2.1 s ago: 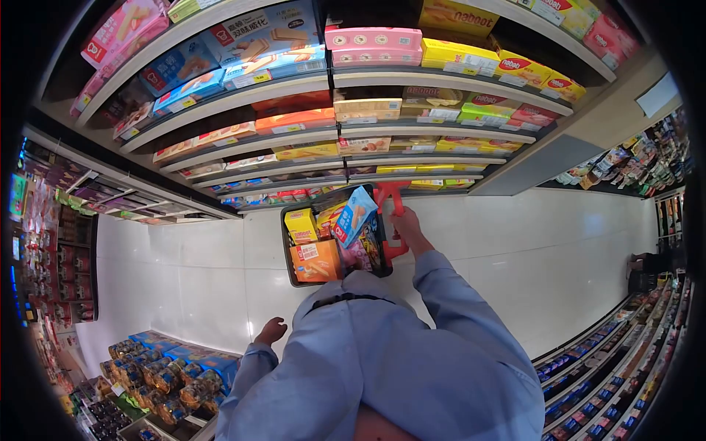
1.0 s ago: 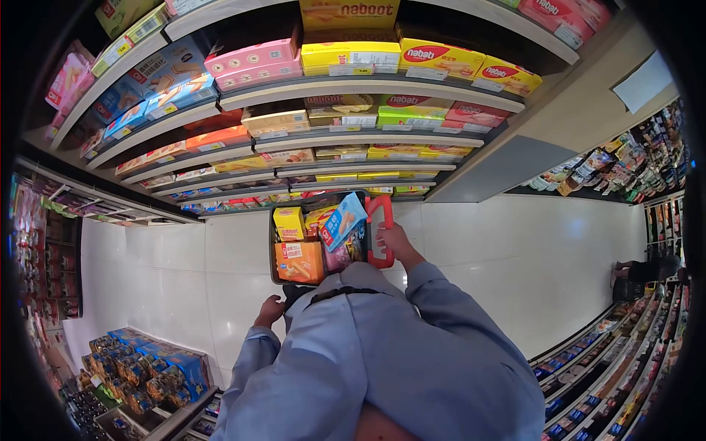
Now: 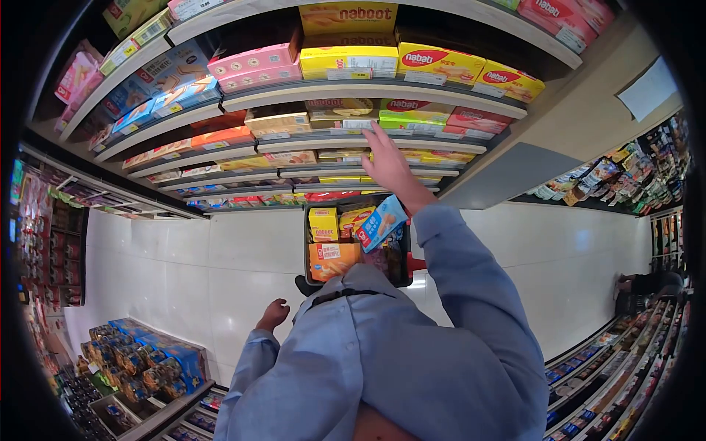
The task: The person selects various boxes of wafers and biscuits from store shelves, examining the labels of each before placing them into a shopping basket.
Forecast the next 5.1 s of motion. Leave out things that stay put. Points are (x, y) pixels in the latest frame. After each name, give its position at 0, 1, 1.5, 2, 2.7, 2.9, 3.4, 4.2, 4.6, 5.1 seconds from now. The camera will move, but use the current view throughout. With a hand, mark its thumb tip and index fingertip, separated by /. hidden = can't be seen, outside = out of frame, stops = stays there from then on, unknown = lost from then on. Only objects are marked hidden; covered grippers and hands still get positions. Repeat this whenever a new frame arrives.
gold Naboot durian wafer box: (341, 108) (333, 110) (336, 123) (330, 126) (333, 154) (347, 219) (373, 225) (365, 226) (358, 214) (356, 236)
left hand: (288, 307)/(284, 301) (284, 317)/(282, 311) (285, 319)/(281, 313) (283, 323)/(280, 317) (273, 269)/(269, 258) (277, 232)/(287, 209) (320, 239)/(333, 226) (364, 268)/(362, 234) (366, 271)/(370, 238) (313, 240)/(319, 232)
right hand: (367, 155)/(367, 131) (363, 122)/(362, 103) (373, 128)/(365, 105) (353, 124)/(345, 108) (361, 170)/(366, 136) (373, 206)/(359, 199) (422, 229)/(418, 206) (386, 233)/(375, 216) (407, 224)/(403, 205) (394, 233)/(388, 217)

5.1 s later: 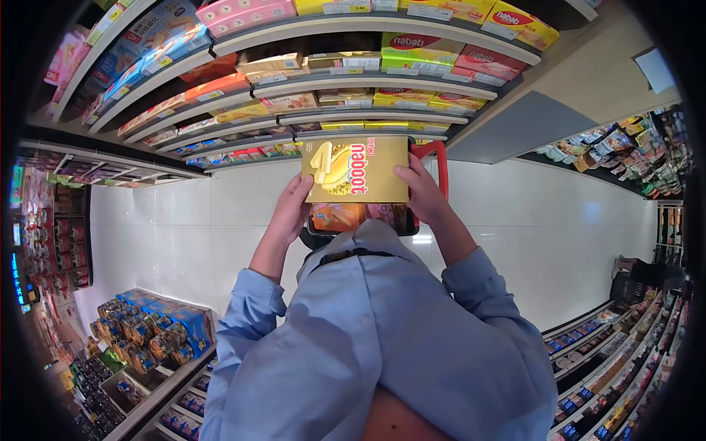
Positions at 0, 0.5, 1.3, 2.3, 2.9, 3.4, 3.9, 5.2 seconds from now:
gold Naboot durian wafer box: (355, 169) (392, 208) stops
green Nabati lemon wafer box: (421, 47) (421, 47) (421, 47) (418, 47) (418, 63) (382, 173) (381, 171) (377, 155)
left hand: (309, 177)/(317, 170) (277, 305)/(271, 303) (297, 263)/(292, 257) (310, 279)/(304, 274) (302, 267)/(295, 260) (342, 183)/(335, 152) (332, 182)/(345, 174) (363, 179)/(340, 138)
right hand: (398, 167)/(392, 152) (393, 205)/(412, 189) (433, 94)/(440, 75) (439, 63)/(442, 47) (443, 84)/(450, 74) (421, 173)/(438, 158) (436, 154)/(429, 139) (448, 158)/(424, 141)

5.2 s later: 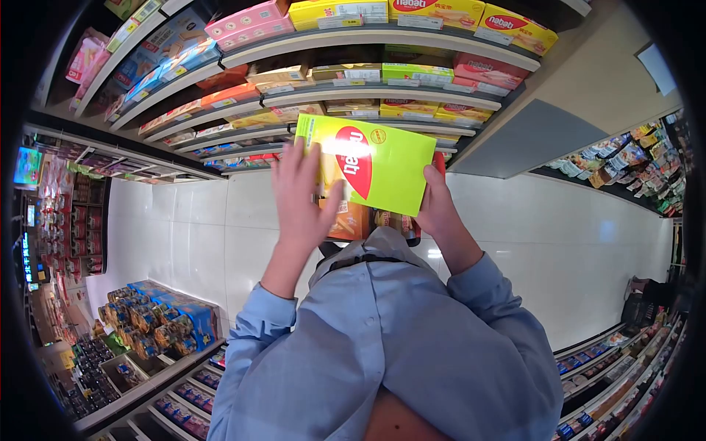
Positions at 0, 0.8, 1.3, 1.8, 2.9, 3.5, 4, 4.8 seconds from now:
green Nabati lemon wafer box: (364, 163) (392, 200) (376, 178) (368, 185) stops
pink Nabati wafer box: (490, 72) (490, 72) (490, 72) (490, 72) (485, 72) (491, 78) (476, 164) (475, 185)
left hand: (338, 185)/(314, 146) (300, 294)/(292, 290) (286, 310)/(284, 306) (270, 279)/(269, 275) (348, 289)/(342, 285) (361, 287)/(354, 282) (409, 198)/(391, 168) (427, 180)/(428, 174)
right hand: (425, 166)/(404, 149) (401, 197)/(408, 199) (377, 176)/(393, 169) (383, 179)/(392, 171) (498, 80)/(503, 64) (509, 88)/(516, 80) (498, 172)/(508, 154) (522, 168)/(508, 151)

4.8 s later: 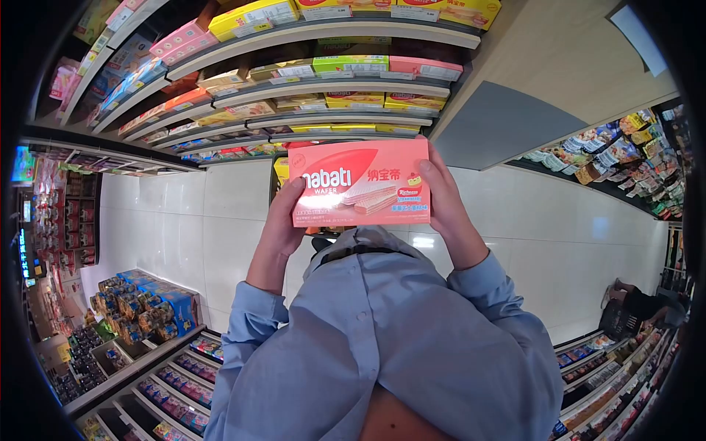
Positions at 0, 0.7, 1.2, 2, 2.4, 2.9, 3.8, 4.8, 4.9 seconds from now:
black shopping basket with red handle: (322, 209) (322, 209) (322, 209) (322, 209) (322, 209) (322, 209) (322, 209) (311, 191) (309, 192)
pink Nabati wafer box: (360, 182) (347, 158) (357, 161) (316, 196) (317, 178) (284, 191) stops
left hand: (299, 180)/(316, 173) (344, 194)/(314, 152) (373, 224)/(368, 175) (262, 336)/(259, 336) (258, 306)/(258, 302) (257, 300)/(257, 297) (288, 295)/(285, 291) (281, 290)/(278, 283) (275, 296)/(273, 290)
right hand: (421, 161)/(416, 140) (364, 178)/(367, 146) (379, 169)/(374, 156) (297, 186)/(303, 186) (296, 165)/(304, 167) (319, 154)/(331, 148) (386, 38)/(394, 36) (359, 181)/(361, 183) (359, 182)/(361, 183)

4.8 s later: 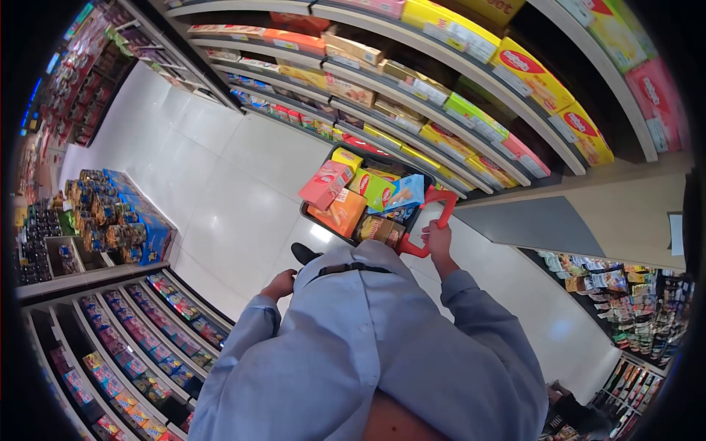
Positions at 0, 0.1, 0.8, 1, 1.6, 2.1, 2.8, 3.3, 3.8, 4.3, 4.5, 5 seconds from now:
black shopping basket with red handle: (364, 198) (361, 198) (340, 194) (331, 191) (329, 185) (343, 188) stops
gold Naboot durian wafer box: (381, 232) (381, 232) (381, 232) (381, 232) (381, 232) (381, 232) (358, 222) (358, 226) (363, 195) (357, 144) (345, 143) (328, 164)
left hand: (299, 282)/(295, 273) (287, 284)/(284, 276) (243, 280)/(244, 274) (241, 288)/(242, 283) (245, 268)/(247, 260) (257, 262)/(256, 255) (262, 284)/(256, 279) (257, 280)/(251, 274) (268, 216)/(266, 208) (285, 133)/(312, 134) (272, 140)/(298, 139) (237, 172)/(240, 124)
right hand: (431, 221)/(430, 222) (432, 222)/(431, 223) (414, 218)/(424, 216) (405, 216)/(419, 213) (400, 214)/(425, 201) (360, 200)/(373, 188) (360, 213)/(371, 213) (356, 213)/(370, 204) (370, 186)/(386, 159) (422, 141)/(416, 120) (407, 149)/(391, 132) (373, 153)/(351, 144)

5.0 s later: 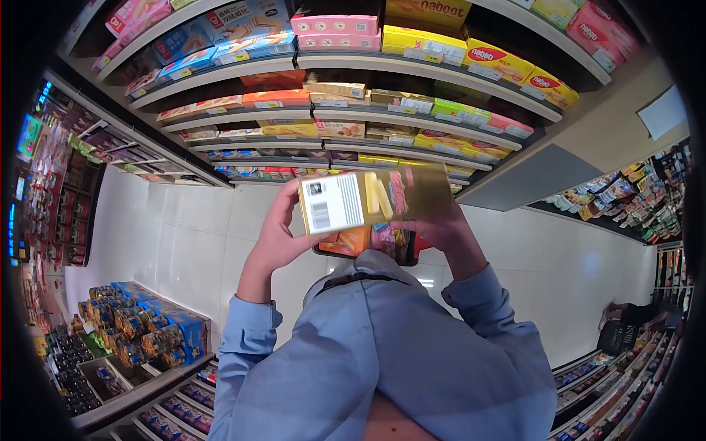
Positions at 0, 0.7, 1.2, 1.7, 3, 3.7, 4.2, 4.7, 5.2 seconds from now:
gold Naboot durian wafer box: (375, 197) (352, 230) (309, 218) (359, 210) (445, 163) (441, 175) (393, 159) (404, 162) (416, 100)
left hand: (326, 227)/(315, 183) (271, 218)/(307, 210) (293, 242)/(295, 212) (309, 213)/(319, 182) (396, 165)/(396, 163) (394, 150)/(406, 158) (331, 134)/(364, 141) (365, 147)/(370, 147) (392, 108)/(387, 88)
right hand: (435, 171)/(405, 171) (408, 217)/(411, 195) (338, 247)/(352, 217) (391, 213)/(384, 204) (436, 159)/(410, 160) (431, 161)/(394, 169) (432, 159)/(421, 155) (433, 167)/(427, 166) (437, 119)/(445, 102)

